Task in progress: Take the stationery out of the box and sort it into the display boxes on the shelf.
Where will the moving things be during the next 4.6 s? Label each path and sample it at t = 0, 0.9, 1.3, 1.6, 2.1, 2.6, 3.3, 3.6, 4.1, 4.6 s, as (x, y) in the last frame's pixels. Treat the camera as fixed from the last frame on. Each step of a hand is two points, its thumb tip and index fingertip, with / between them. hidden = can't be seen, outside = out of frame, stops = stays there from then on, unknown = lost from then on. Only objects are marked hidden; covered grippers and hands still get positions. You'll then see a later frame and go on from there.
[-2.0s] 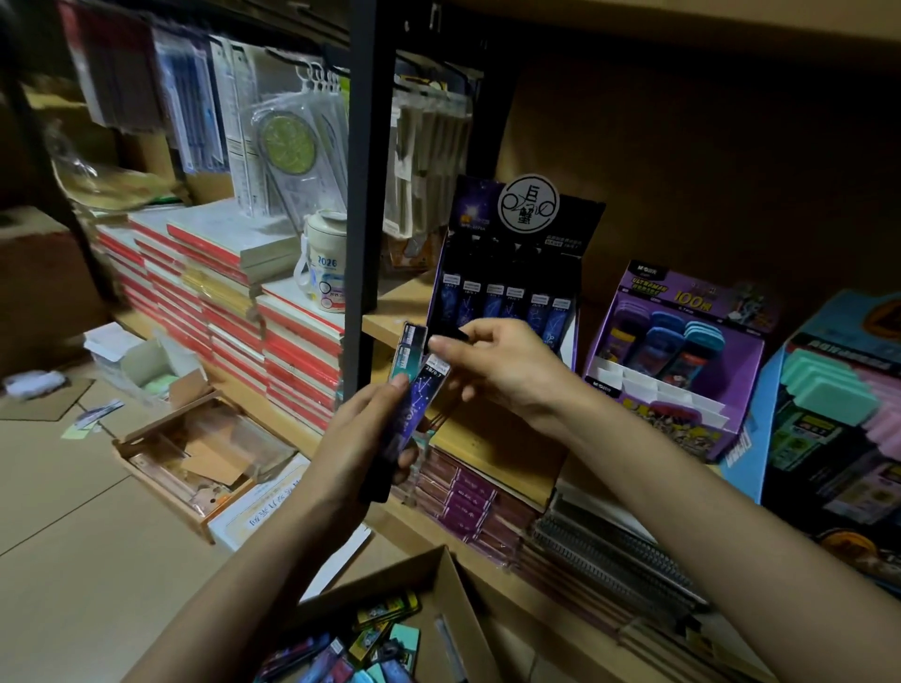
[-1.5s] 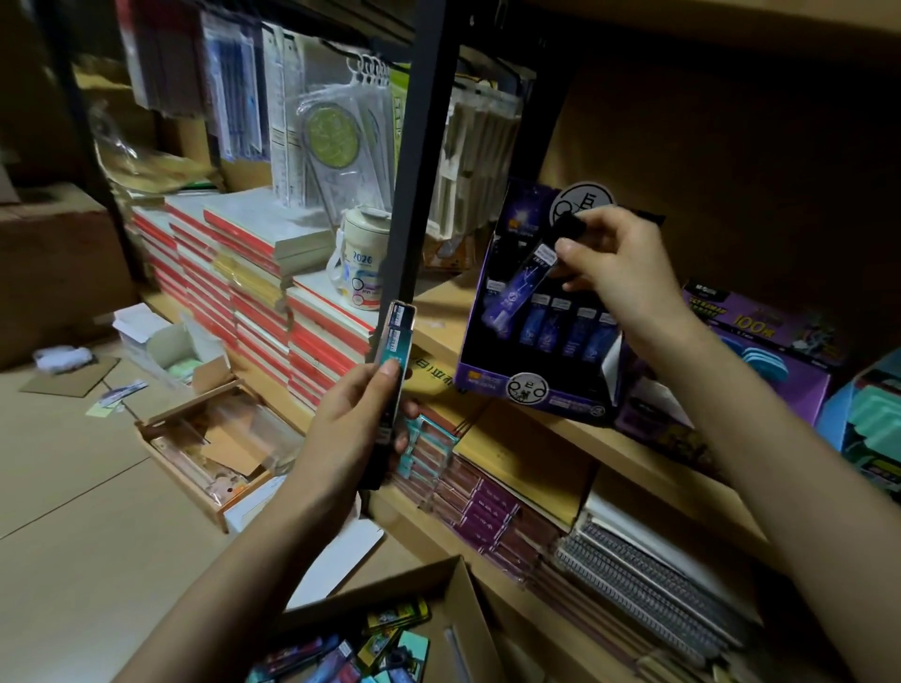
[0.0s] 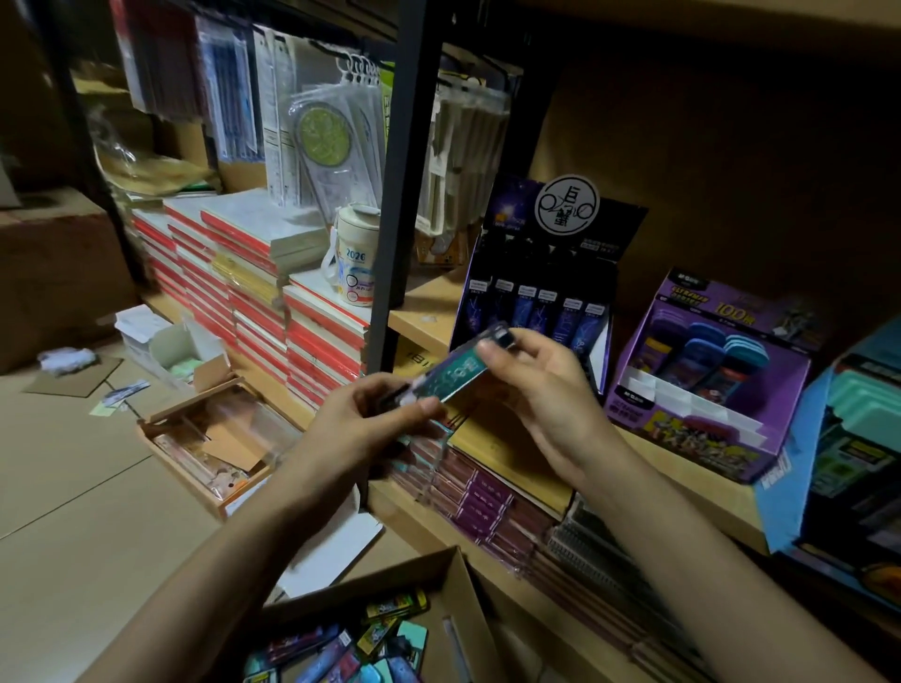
slim teal-green pencil lead case: (450, 376) (436, 440) (474, 413) (525, 302) (506, 299) (496, 310) stops
slim dark blue pencil lead case: (408, 394) (408, 388) (443, 444) (400, 423) (402, 424) (401, 424) (450, 438) (549, 310) (528, 308) (522, 316)
left hand: (427, 405)/(430, 391) (428, 400)/(438, 394) (438, 402)/(457, 402) (392, 384)/(415, 380) (393, 385)/(415, 379) (394, 384)/(415, 381) (457, 403)/(456, 390) (440, 392)/(428, 353) (474, 369)/(457, 327) (420, 407)/(420, 393)
right hand: (479, 348)/(474, 340) (445, 410)/(439, 397) (488, 372)/(489, 353) (553, 275)/(560, 265) (520, 273)/(525, 257) (507, 282)/(510, 274) (470, 382)/(460, 374) (582, 265)/(580, 251) (549, 271)/(546, 264) (550, 288)/(554, 294)

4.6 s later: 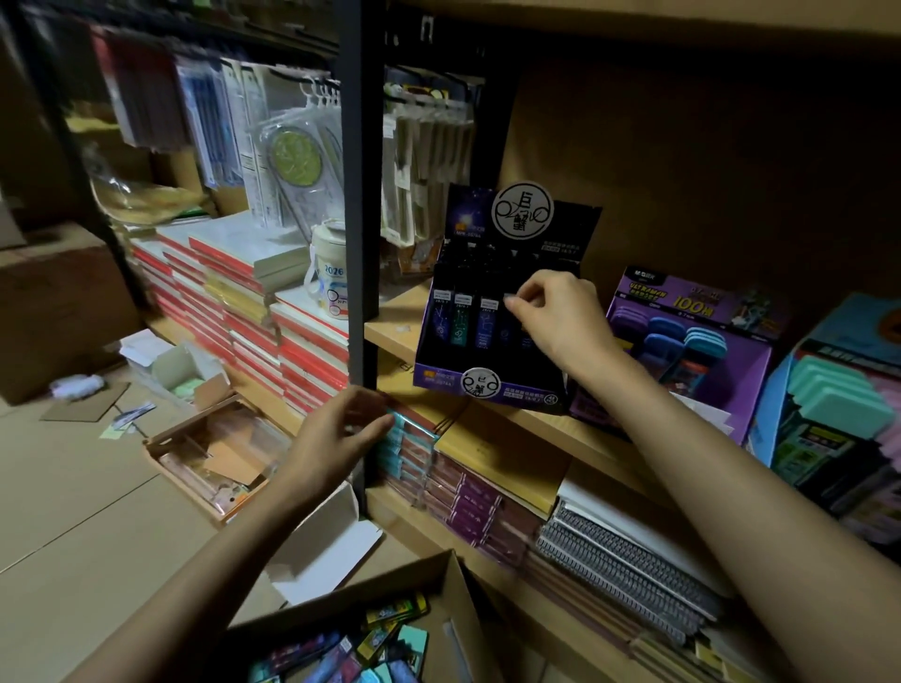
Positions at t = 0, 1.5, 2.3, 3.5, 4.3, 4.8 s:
wide mint-green pencil lead case: hidden outside outside (436, 587) (659, 488) (898, 445)
slim purple-pink pencil lead case: hidden hidden hidden hidden (548, 484) (572, 509)
slim blue-pink pencil lead case: hidden outside outside (426, 519) (520, 414) (539, 441)
teal cartoon pencil lead case: hidden outside outside (414, 530) (523, 404) (559, 435)
teal cartoon pencil lead case: hidden hidden hidden (393, 540) (502, 422) (537, 454)
left hand: (387, 417)/(388, 403) outside outside (417, 579)/(431, 564) (551, 466)/(539, 437) (577, 495)/(566, 457)
right hand: (507, 293)/(513, 298) outside outside (456, 547)/(452, 498) (688, 437)/(686, 439) outside

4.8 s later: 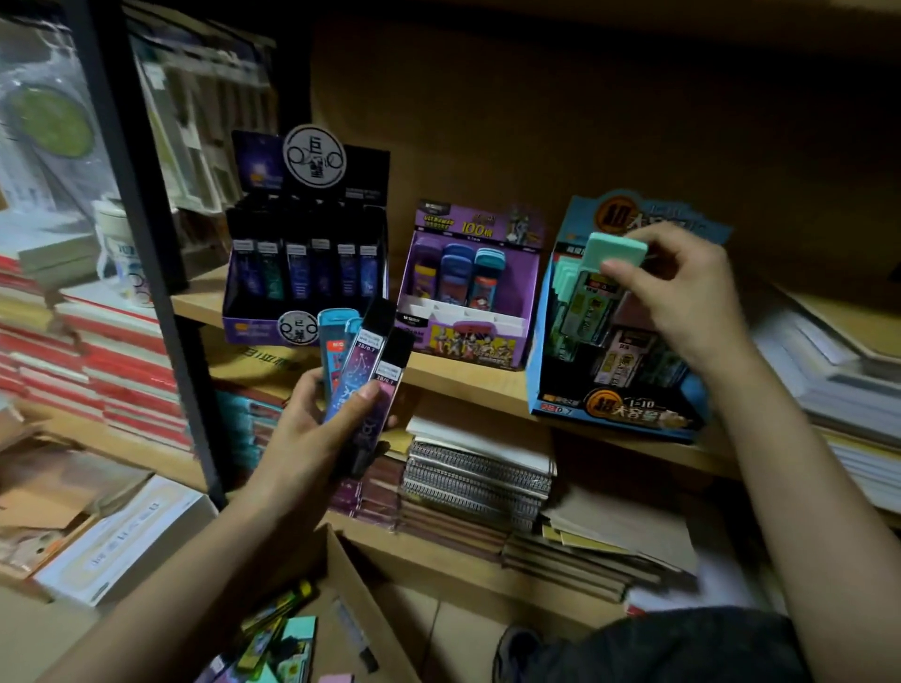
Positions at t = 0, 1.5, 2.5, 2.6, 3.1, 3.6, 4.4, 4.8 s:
wide mint-green pencil lead case: (597, 292) (570, 320) stops
slim purple-pink pencil lead case: (376, 403) (405, 304) (327, 273) stops
slim blue-pink pencil lead case: (358, 365) (315, 334) (150, 324) (151, 327) (224, 343) (372, 226) (347, 277) (345, 271)
teal cartoon pencil lead case: (353, 338) (301, 303) (123, 287) (124, 288) (205, 309) (227, 361) (212, 354) (232, 352)
teal cartoon pencil lead case: (335, 359) (285, 327) (114, 315) (116, 317) (192, 331) (206, 339) (191, 329) (211, 328)
left hand: (374, 385)/(368, 361) (324, 358)/(323, 333) (142, 351)/(151, 321) (143, 354)/(155, 322) (212, 373)/(227, 338) (226, 355)/(242, 338) (206, 344)/(222, 326) (224, 349)/(242, 333)
right hand: (602, 260)/(611, 237) (427, 266)/(434, 253) (322, 244)/(334, 244) (322, 253)/(341, 265) (231, 317)/(241, 300) (380, 204)/(386, 186) (346, 251)/(358, 258) (253, 297)/(255, 303)

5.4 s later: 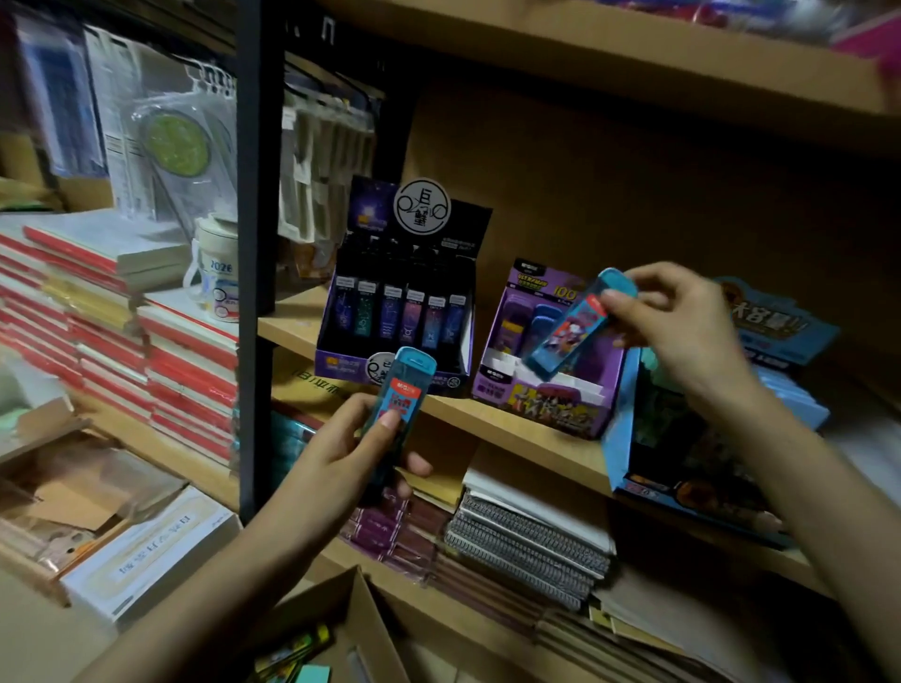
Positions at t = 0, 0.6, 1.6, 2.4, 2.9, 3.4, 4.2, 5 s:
teal cartoon pencil lead case: (394, 414) (406, 427) (527, 408) (567, 355) (573, 362) stops
left hand: (394, 416)/(409, 410) (407, 429)/(424, 424) (536, 411)/(545, 412) (515, 410)/(522, 372) (488, 420)/(492, 390) outside outside outside
right hand: (604, 293)/(609, 287) (572, 304)/(577, 291) (548, 375)/(551, 360) (572, 329)/(584, 308) (587, 322)/(587, 297) (377, 673)/(372, 664) outside outside

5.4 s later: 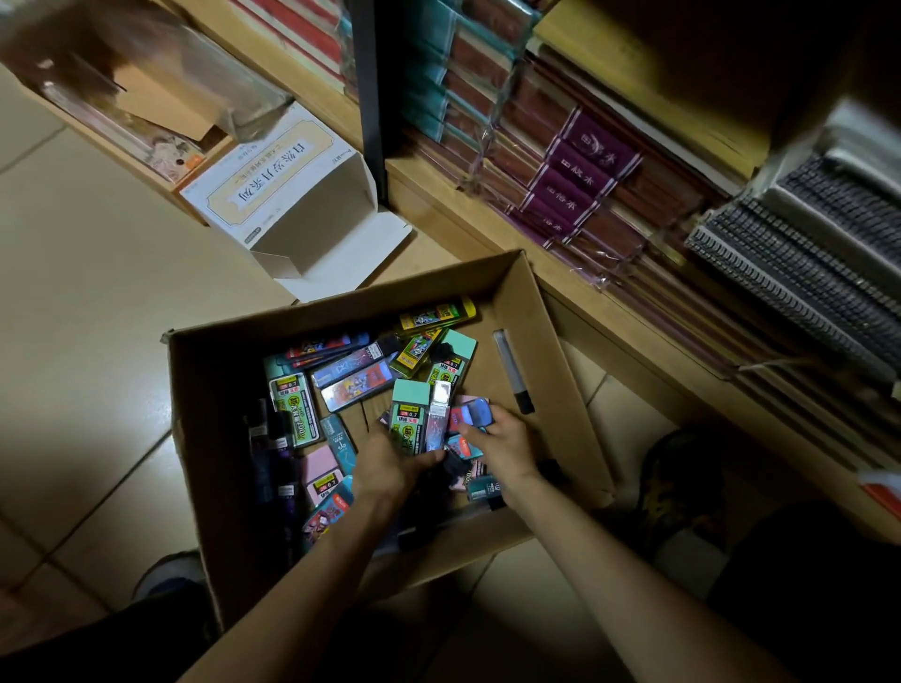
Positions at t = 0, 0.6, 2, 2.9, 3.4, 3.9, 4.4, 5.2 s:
teal cartoon pencil lead case: (462, 449) (488, 440) outside hidden hidden hidden hidden hidden
blue cartoon pencil lead case: (472, 414) (488, 410) (866, 343) hidden hidden hidden hidden hidden
slim light blue pencil lead case: (438, 415) (425, 428) hidden hidden hidden hidden hidden hidden
wide mint-green pencil lead case: (407, 420) (393, 427) (645, 270) hidden hidden hidden hidden hidden
left hand: (441, 453)/(400, 429) (435, 467)/(398, 448) (823, 464)/(742, 378) unknown
right hand: (460, 427)/(463, 406) (497, 418)/(499, 402) outside unknown

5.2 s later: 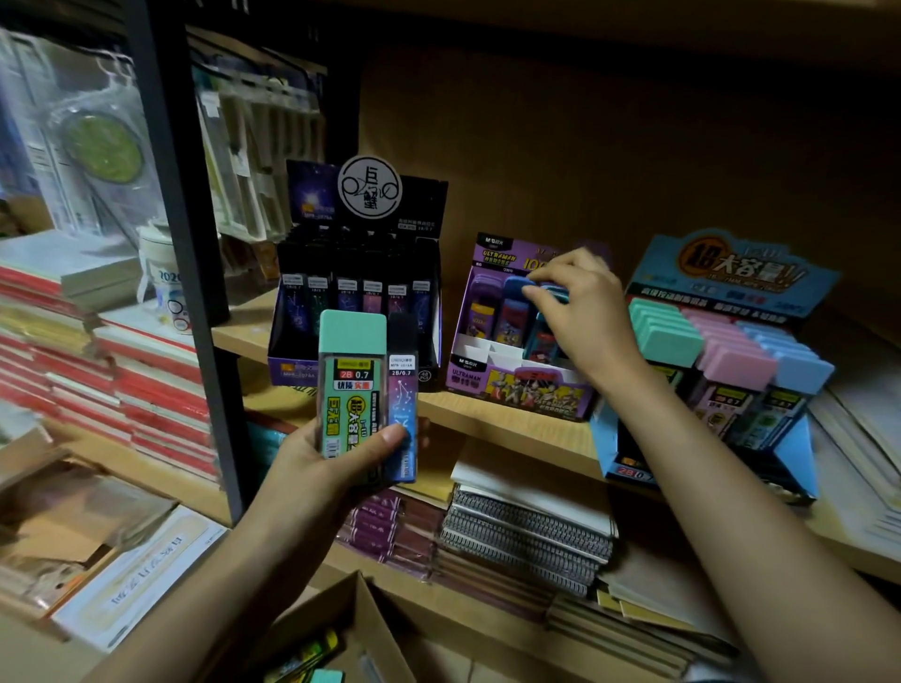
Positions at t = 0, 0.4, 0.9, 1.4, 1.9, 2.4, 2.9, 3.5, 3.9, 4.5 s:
slim light blue pencil lead case: (403, 397) (403, 397) (396, 378) (434, 274) (417, 304) (419, 313) stops
wide mint-green pencil lead case: (352, 391) (352, 392) (330, 390) (240, 397) (238, 406) (238, 407) (351, 468) (666, 343) (665, 385) (657, 385)
left hand: (392, 438)/(387, 412) (393, 439)/(390, 412) (350, 410)/(361, 394) (239, 405)/(270, 386) (240, 413)/(267, 397) (240, 415)/(269, 396) (366, 476)/(367, 433) (681, 364)/(681, 327) (671, 397)/(696, 342) (650, 403)/(662, 337)
right hand: (530, 279)/(533, 266) (535, 242)/(528, 236) (396, 310)/(387, 306) (429, 240)/(424, 224) (412, 273)/(404, 256) (428, 270)/(422, 235) (660, 417)/(640, 402) (712, 488)/(702, 446) (720, 494)/(705, 440) (720, 492)/(705, 438)

